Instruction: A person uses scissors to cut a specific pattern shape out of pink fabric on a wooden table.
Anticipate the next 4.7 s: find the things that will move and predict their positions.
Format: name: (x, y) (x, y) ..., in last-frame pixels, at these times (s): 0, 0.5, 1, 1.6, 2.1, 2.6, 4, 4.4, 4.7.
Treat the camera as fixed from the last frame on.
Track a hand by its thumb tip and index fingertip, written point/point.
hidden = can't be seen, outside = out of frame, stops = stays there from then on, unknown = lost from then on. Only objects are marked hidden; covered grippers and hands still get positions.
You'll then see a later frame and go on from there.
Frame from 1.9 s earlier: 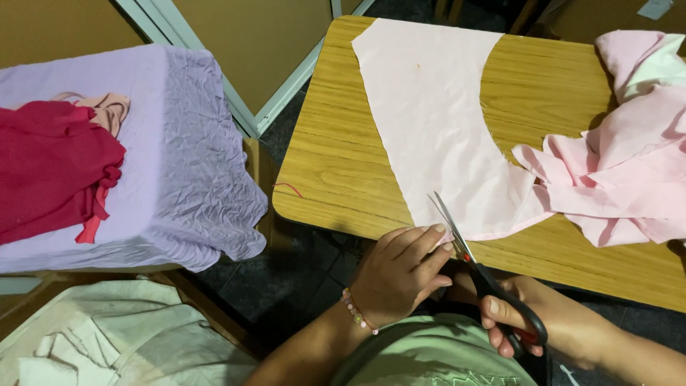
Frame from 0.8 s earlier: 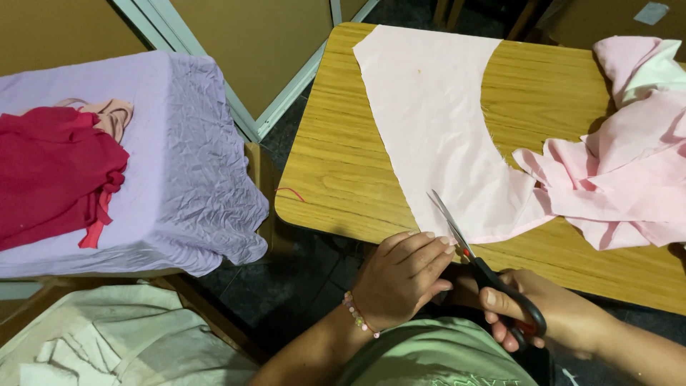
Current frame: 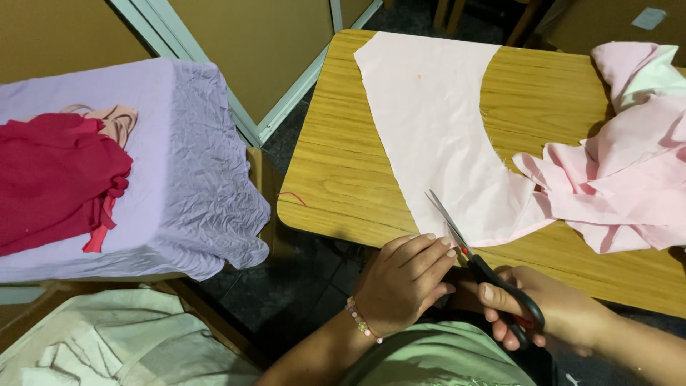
black-handled scissors: (471, 257) (474, 260) (476, 261) (477, 265) (475, 265) (470, 257) (462, 243) (461, 241) (457, 232)
right hand: (472, 289)/(492, 317) (470, 296)/(494, 320) (491, 301)/(482, 326) (493, 305)/(491, 332) (489, 304)/(495, 330) (484, 295)/(488, 319) (469, 274)/(479, 304) (470, 272)/(477, 302) (467, 263)/(474, 295)

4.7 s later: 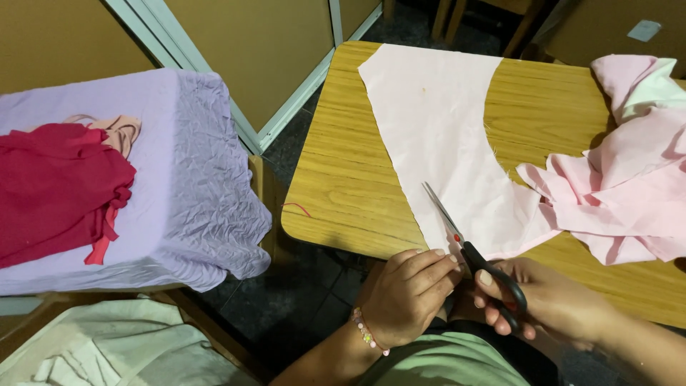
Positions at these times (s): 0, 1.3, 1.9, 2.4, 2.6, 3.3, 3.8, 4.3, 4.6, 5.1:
black-handled scissors: (463, 243) (455, 229) (452, 216) (447, 207) (446, 206) (441, 192) (437, 184) (433, 175) (432, 173) (428, 164)
right hand: (474, 275)/(481, 308) (467, 255)/(469, 286) (460, 240)/(463, 273) (455, 228)/(457, 261) (454, 227)/(459, 261) (448, 210)/(450, 246) (444, 200)/(447, 235) (442, 189)/(444, 224) (439, 187)/(445, 221) (434, 179)/(437, 211)

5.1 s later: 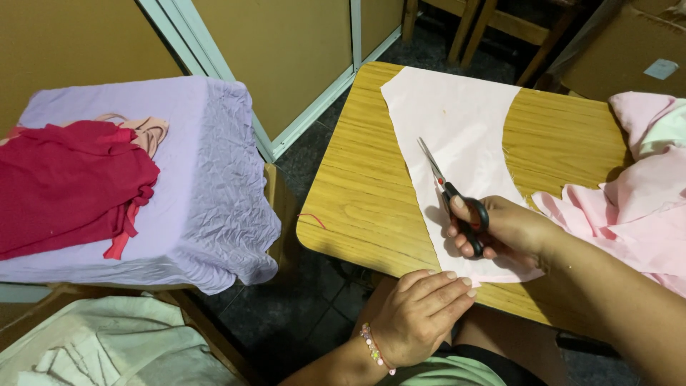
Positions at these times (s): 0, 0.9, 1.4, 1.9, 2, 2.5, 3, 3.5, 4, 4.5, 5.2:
black-handled scissors: (446, 186) (442, 172) (440, 166) (440, 168) (439, 167) (436, 162) (435, 160) (438, 161) (440, 162) (436, 159) (434, 153)
large pale pink fabric piece: (466, 167) (468, 164) (468, 161) (468, 161) (468, 161) (465, 157) (465, 155) (465, 152) stops
narrow pale pink fabric strip: hidden hidden hidden (440, 229) (439, 231) (438, 229) (431, 210) (425, 198) stops
left hand: (458, 309)/(473, 299) (456, 308)/(474, 298) (468, 315)/(472, 302) (435, 211)/(418, 156) (434, 213)/(415, 158) (432, 210)/(415, 159) (432, 219)/(422, 183) (433, 216)/(440, 210) (427, 215)/(440, 212) stops
right hand: (451, 200)/(452, 232) (446, 185)/(451, 217) (442, 176)/(446, 210) (439, 178)/(443, 211) (439, 175)/(443, 211) (434, 170)/(438, 208) (436, 165)/(438, 204) (441, 166)/(446, 204) (445, 166)/(450, 204) (436, 165)/(442, 202) (435, 158)/(442, 197)

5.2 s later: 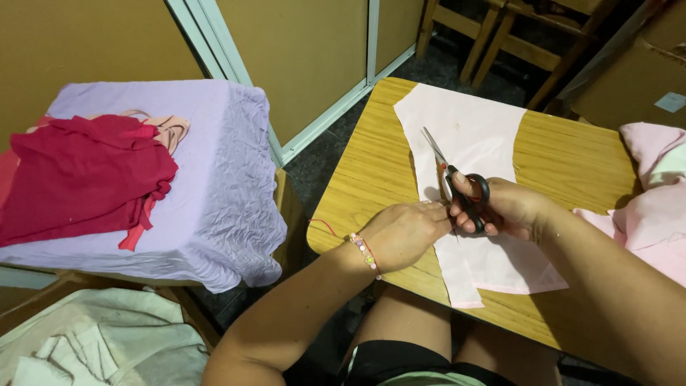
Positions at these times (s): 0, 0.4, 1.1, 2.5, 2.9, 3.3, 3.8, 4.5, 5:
black-handled scissors: (448, 169) (446, 164) (440, 156) (429, 137) (428, 135) (425, 129) (422, 124) (418, 122) (417, 118)
large pale pink fabric piece: (478, 166) (479, 161) (477, 154) (474, 134) (473, 131) (472, 126) (471, 121) (474, 191) (474, 191)
right hand: (449, 175)/(454, 213) (445, 168)/(452, 205) (439, 161)/(446, 195) (426, 140)/(432, 175) (424, 138)/(431, 171) (421, 131)/(428, 165) (419, 124)/(428, 159) (414, 124)/(423, 156) (414, 120)/(422, 153)

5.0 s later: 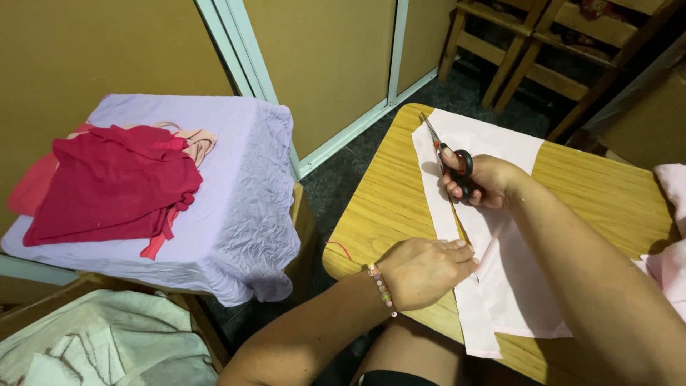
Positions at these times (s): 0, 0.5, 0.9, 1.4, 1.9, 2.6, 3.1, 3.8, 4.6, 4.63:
black-handled scissors: (441, 147) (444, 146) (478, 163) (484, 172) (490, 180) (508, 182) (583, 198) (604, 227) (600, 297) (596, 305)
large pale pink fabric piece: (498, 227) (508, 242) (508, 242) (508, 242) (508, 242) (525, 277) (497, 229) (500, 229) (499, 233) (499, 235)
narrow pale pink fabric strip: (451, 241) (449, 242) (441, 250) outside outside hidden hidden hidden hidden hidden
left hand: (461, 265)/(471, 265) (465, 265)/(469, 270) (458, 282)/(460, 283) outside outside (456, 174)/(469, 161) (466, 216)/(465, 178) (480, 232)/(471, 178) (481, 255)/(473, 191) (482, 259)/(476, 194)
right hand: (438, 149)/(444, 182) (441, 152)/(449, 180) (468, 185)/(474, 212) (528, 218)/(523, 234) (599, 230)/(596, 245) (497, 200)/(492, 223) (556, 226)/(537, 237) (584, 269)/(550, 267) (624, 372)/(580, 360) (624, 383)/(579, 371)

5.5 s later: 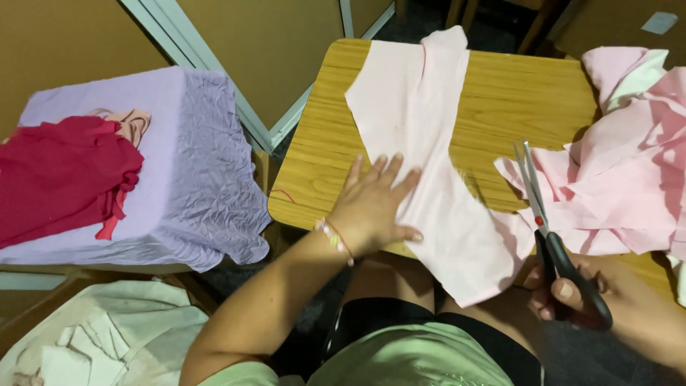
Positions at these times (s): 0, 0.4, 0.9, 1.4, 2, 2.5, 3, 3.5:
black-handled scissors: (542, 229) (543, 199) (561, 193) (569, 197) (591, 200) (596, 204) (594, 202) (600, 201)
large pale pink fabric piece: (430, 166) (448, 170) (465, 165) (469, 157) (427, 153) (414, 159) (409, 165) (385, 181)
left hand: (423, 237)/(420, 168) (455, 289)/(469, 243) (436, 201)/(433, 164) (414, 135)/(436, 127) (338, 143)/(308, 147) (344, 176)/(353, 135) (385, 194)/(381, 132) (348, 204)/(344, 137)
right hand: (552, 283)/(531, 286) (527, 260)/(512, 251) (511, 254)/(513, 238) (512, 251)/(519, 226) (534, 245)/(538, 222) (540, 245)/(547, 222) (538, 244)/(538, 228) (548, 239)/(547, 218)

